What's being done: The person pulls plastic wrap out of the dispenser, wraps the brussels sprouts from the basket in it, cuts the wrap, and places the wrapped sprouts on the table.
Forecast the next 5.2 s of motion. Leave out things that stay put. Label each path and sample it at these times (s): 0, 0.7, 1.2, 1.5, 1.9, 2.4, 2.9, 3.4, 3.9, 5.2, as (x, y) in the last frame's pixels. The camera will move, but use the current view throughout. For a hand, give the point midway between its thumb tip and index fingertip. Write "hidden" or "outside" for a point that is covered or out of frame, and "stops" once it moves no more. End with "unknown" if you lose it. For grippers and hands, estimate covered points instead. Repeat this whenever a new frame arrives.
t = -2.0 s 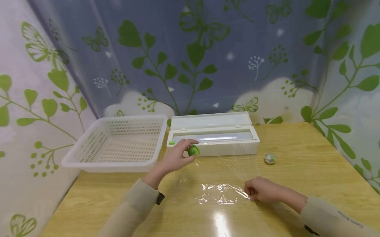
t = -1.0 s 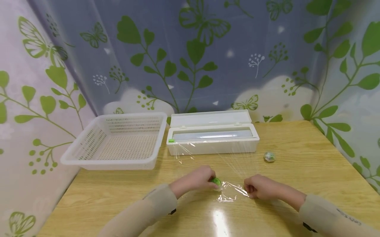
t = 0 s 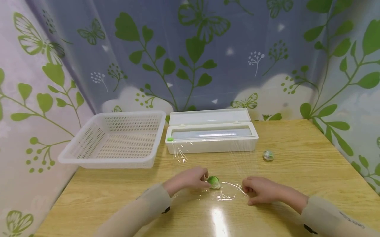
green brussels sprout: (214, 182) (214, 182) (213, 180) (213, 177) (213, 172) (213, 167) (213, 166) (212, 167) (212, 167) (213, 158)
sheet of clear plastic wrap: (214, 170) (212, 167) (213, 165) (213, 163) (213, 163) (212, 159) (213, 158) (212, 159) (213, 160) (212, 154)
left hand: (208, 181) (189, 192) (186, 180) (186, 172) (184, 164) (185, 165) (182, 165) (178, 165) (180, 170) (181, 157)
right hand: (245, 194) (245, 187) (245, 178) (243, 173) (242, 164) (241, 165) (243, 165) (245, 167) (245, 166) (242, 157)

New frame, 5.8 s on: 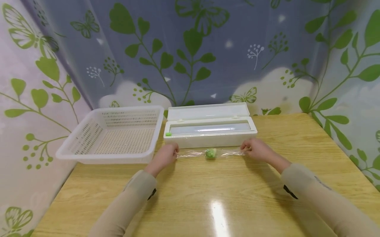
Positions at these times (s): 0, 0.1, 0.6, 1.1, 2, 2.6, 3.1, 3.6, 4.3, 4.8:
green sliding cutter tab: (169, 134) (169, 134) (169, 134) (169, 134) (169, 134) (168, 134) (167, 136) (178, 136) (192, 135) (208, 134)
left hand: (178, 152) (177, 152) (177, 151) (175, 131) (172, 132) stops
right hand: (241, 149) (243, 149) (243, 150) (231, 150) (185, 134) (169, 134) (169, 134) (173, 135) (192, 133) (207, 132)

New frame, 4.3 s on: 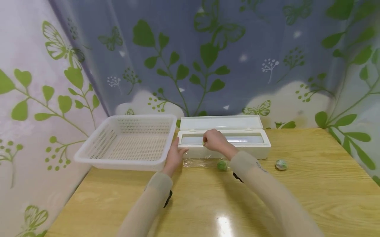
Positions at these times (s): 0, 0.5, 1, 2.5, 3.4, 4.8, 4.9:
sheet of clear plastic wrap: (214, 163) (214, 163) (214, 163) (214, 163) (214, 163) (225, 164) (225, 164)
green sliding cutter tab: (204, 144) (220, 144) (235, 143) (245, 143) (266, 143) hidden hidden
left hand: (183, 140) (184, 141) (184, 141) (183, 141) (184, 141) (197, 164) (196, 165)
right hand: (204, 142) (219, 142) (232, 142) (241, 142) (262, 142) (251, 155) (251, 156)

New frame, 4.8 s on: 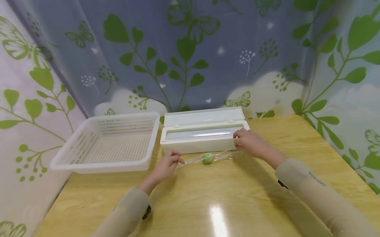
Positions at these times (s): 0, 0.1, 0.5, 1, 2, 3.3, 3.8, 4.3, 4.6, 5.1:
green brussels sprout: (207, 159) (208, 159) (207, 158) (208, 161) (205, 163) (217, 172) (215, 168) (218, 172) stops
sheet of clear plastic wrap: (208, 157) (208, 157) (207, 159) (207, 161) (207, 166) (217, 170) (215, 167) (221, 166) (221, 166) (219, 171)
left hand: (182, 160) (181, 161) (179, 160) (176, 165) (187, 132) (214, 169) (215, 166) stops
right hand: (234, 147) (234, 148) (233, 152) (233, 157) (225, 183) (220, 171) (216, 168) stops

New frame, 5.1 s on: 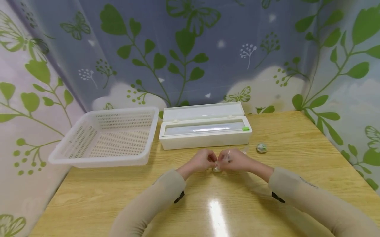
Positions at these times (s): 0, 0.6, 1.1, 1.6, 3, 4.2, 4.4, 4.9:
green brussels sprout: (217, 169) (218, 170) (218, 169) (212, 163) (212, 166) (215, 174) (214, 175) (215, 141)
sheet of clear plastic wrap: (218, 167) (219, 168) (219, 168) (212, 161) (212, 164) (217, 174) (216, 174) (222, 153)
left hand: (216, 162) (218, 164) (216, 164) (212, 160) (211, 157) (212, 167) (211, 167) (207, 151)
right hand: (216, 163) (218, 163) (219, 162) (215, 160) (216, 160) (215, 167) (213, 169) (214, 140)

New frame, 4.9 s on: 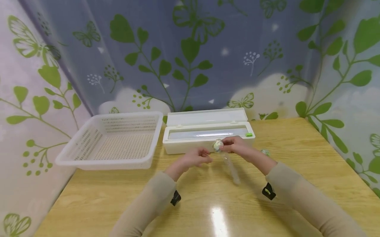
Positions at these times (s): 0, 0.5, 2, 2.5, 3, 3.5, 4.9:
green brussels sprout: (218, 145) (219, 142) (212, 163) (213, 169) (211, 162) (208, 167) (214, 178)
sheet of clear plastic wrap: (224, 157) (217, 156) (213, 171) (213, 175) (210, 167) (208, 170) (214, 179)
left hand: (210, 155) (217, 168) (209, 160) (212, 166) (210, 161) (207, 163) (215, 175)
right hand: (217, 145) (219, 139) (214, 161) (215, 165) (214, 160) (210, 166) (217, 177)

